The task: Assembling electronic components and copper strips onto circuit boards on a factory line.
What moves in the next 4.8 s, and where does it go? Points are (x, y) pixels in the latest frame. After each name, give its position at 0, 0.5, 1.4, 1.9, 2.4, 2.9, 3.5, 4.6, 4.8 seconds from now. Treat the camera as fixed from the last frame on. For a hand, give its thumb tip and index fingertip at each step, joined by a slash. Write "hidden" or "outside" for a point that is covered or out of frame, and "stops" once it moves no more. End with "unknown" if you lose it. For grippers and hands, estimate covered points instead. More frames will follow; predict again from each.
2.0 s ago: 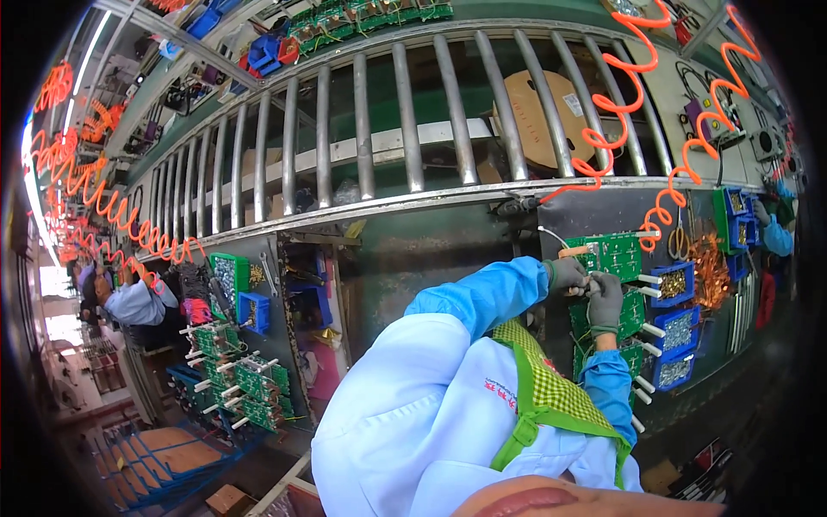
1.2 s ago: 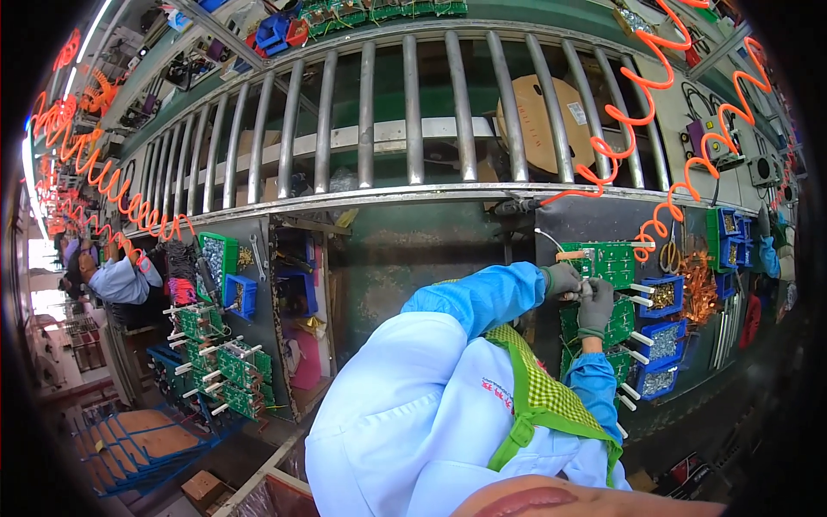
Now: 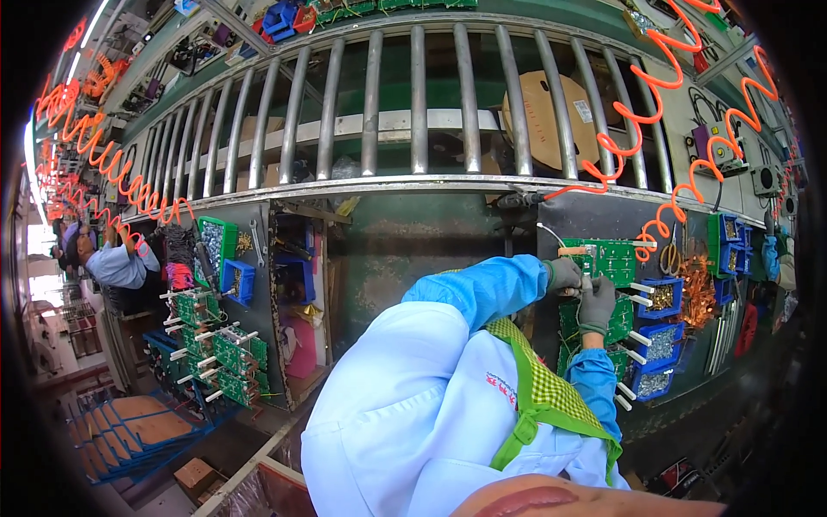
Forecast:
bent copper strip: hidden hidden hidden hidden (603, 395) (578, 371) (559, 365) (554, 336) (554, 325)
left hand: (579, 285)/(582, 286) (580, 285)/(583, 287) (533, 278)/(535, 287) (550, 330)/(547, 334) (555, 319)/(558, 325) (559, 310)/(563, 317) (572, 312)/(571, 318) (571, 324)/(571, 326) (569, 318)/(568, 320)
right hand: (586, 282)/(593, 281) (590, 282)/(596, 283) (573, 360)/(575, 362) (589, 404)/(593, 403) (614, 398)/(609, 391) (595, 368)/(585, 354) (565, 362)/(556, 353) (562, 332)/(546, 334) (579, 353)/(562, 357)

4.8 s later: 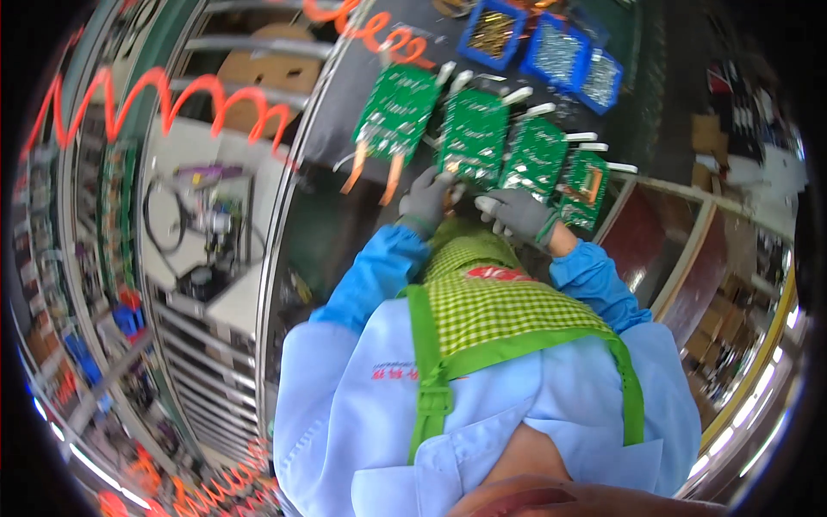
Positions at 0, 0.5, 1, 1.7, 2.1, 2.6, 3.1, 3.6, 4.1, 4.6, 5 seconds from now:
bent copper strip: (450, 194) (432, 188) (427, 192) (437, 190) (434, 185) (440, 186) stops
left hand: (449, 175)/(454, 173) (421, 180)/(424, 181) (416, 184)/(421, 185) (424, 181)/(427, 182) (425, 178)/(429, 180) (438, 169)/(441, 172) (442, 166)/(446, 168) (442, 169)/(447, 168) (440, 164)/(445, 169) (442, 165)/(447, 169) (445, 169)/(448, 166)
right hand: (485, 195)/(485, 208) (602, 82)/(602, 76) (585, 77)/(587, 74) (540, 67)/(537, 65) (540, 67)/(545, 63) (566, 58)/(568, 55) (451, 163)/(449, 158) (445, 160)/(442, 155) (452, 160)/(450, 150) stops

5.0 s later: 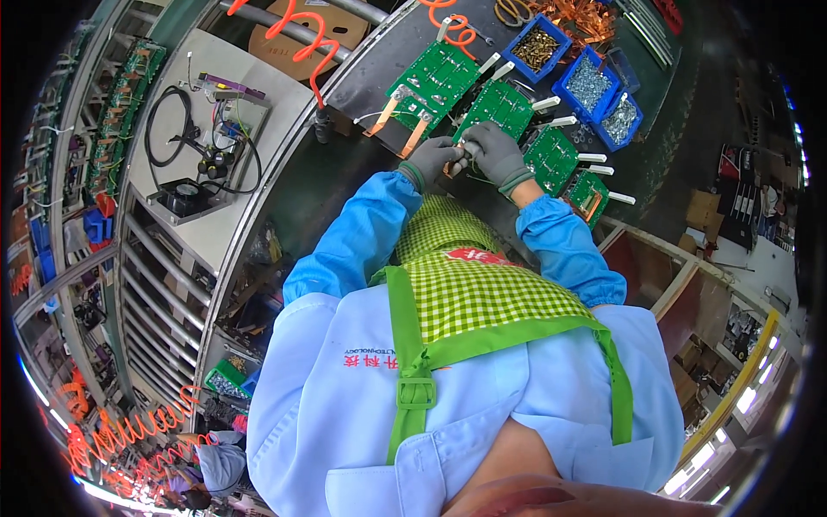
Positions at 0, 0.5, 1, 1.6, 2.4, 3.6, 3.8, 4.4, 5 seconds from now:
bent copper strip: hidden hidden hidden hidden hidden (533, 208) (515, 209) (485, 175) (481, 188)
left hand: (460, 150)/(463, 150) (461, 151)/(464, 152) (461, 151)/(465, 150) (459, 152)/(463, 151) (435, 151)/(445, 156) (465, 157)/(471, 159) (469, 157)/(475, 157) (475, 162)/(481, 165) (483, 163)/(482, 172)
right hand: (469, 144)/(469, 138) (468, 146)/(470, 139) (464, 147)/(475, 141) (465, 148)/(470, 138) (538, 195)/(546, 186) (545, 218)/(540, 214) (522, 204)/(507, 209) (489, 174)/(475, 180) (486, 175)/(471, 184)

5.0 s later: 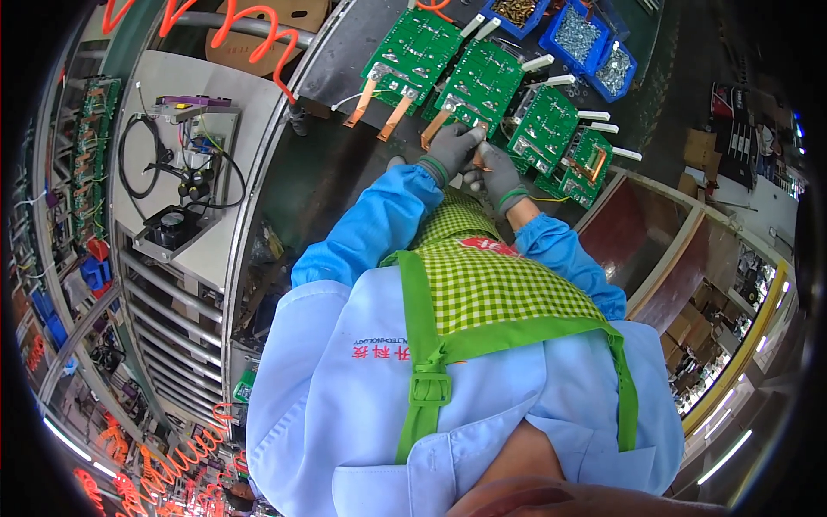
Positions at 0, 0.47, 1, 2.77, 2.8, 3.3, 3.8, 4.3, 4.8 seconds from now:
bent copper strip: (481, 159) (484, 164) (485, 166) (507, 148) (507, 147) (496, 136) (489, 139) (493, 151) (475, 153)
right hand: (485, 144)/(469, 155) (489, 146)/(474, 154) (486, 148)/(472, 158) (510, 144)/(496, 157) (508, 143)/(495, 155) (498, 135)/(484, 146) (488, 137)/(477, 148) (492, 149)/(480, 160) (479, 148)/(463, 163)

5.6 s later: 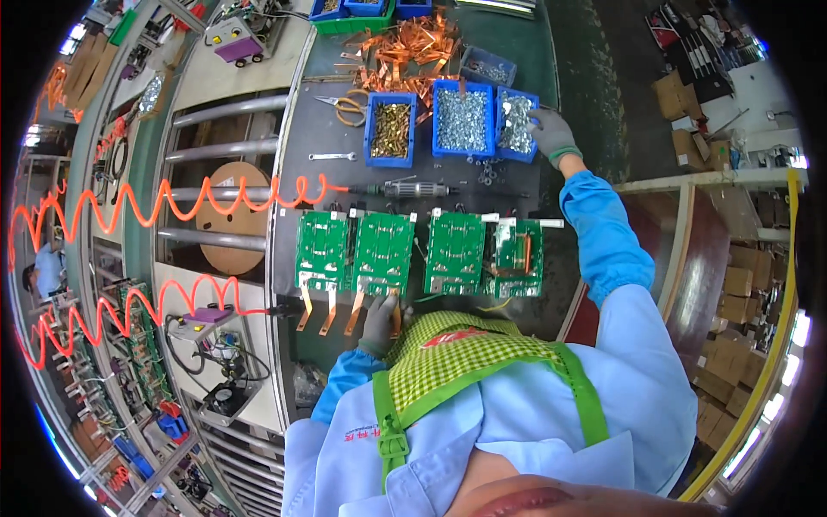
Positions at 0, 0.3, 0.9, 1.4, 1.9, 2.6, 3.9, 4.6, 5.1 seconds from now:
left hand: (391, 296)/(398, 298) (386, 301)/(393, 303) (386, 304)/(394, 307) (388, 302)/(393, 300) (395, 294)/(400, 294) (399, 286)/(404, 291) (401, 283)/(406, 283) stops
right hand: (530, 127)/(532, 115) (515, 119)/(515, 111) (475, 125)/(469, 118) (461, 132)/(459, 127) (463, 126)/(462, 122) (471, 126)/(469, 118) (400, 278)/(399, 265) (401, 281)/(400, 274) (405, 280)/(401, 272)

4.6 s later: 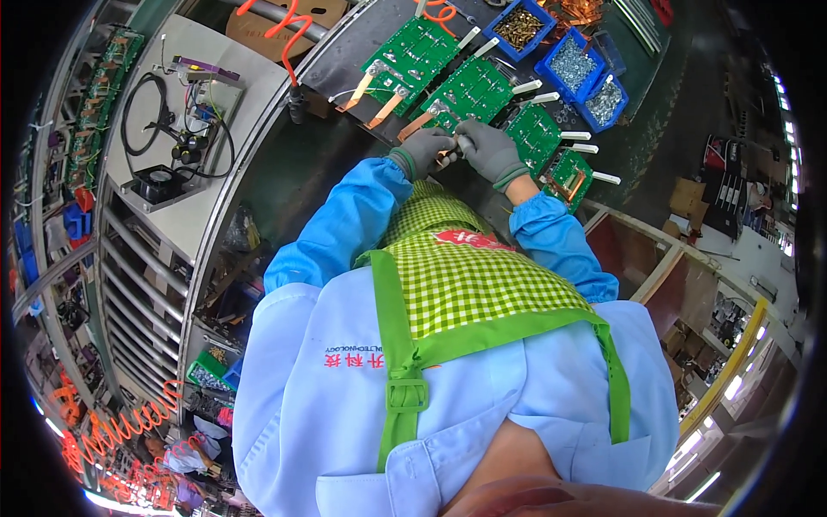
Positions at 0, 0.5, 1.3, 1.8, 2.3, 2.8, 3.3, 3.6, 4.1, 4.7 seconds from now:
bent copper strip: hidden hidden hidden hidden hidden hidden (560, 188) (575, 180) (579, 188) (497, 218)
left hand: (454, 140)/(457, 143) (455, 146)/(459, 146) (455, 147)/(458, 146) (455, 147)/(461, 146) (458, 146)/(463, 145) (455, 144)/(460, 143) (417, 177)/(426, 172) (458, 191)/(466, 193) (470, 160)/(469, 158) (475, 150)/(480, 152)
right hand: (463, 138)/(463, 132) (465, 139)/(464, 131) (463, 138)/(469, 132) (466, 141)/(472, 134) (467, 138)/(475, 135) (461, 141)/(470, 140) (554, 196)/(563, 189) (558, 196)/(562, 189) (582, 205)/(583, 198) (504, 227)/(487, 229)

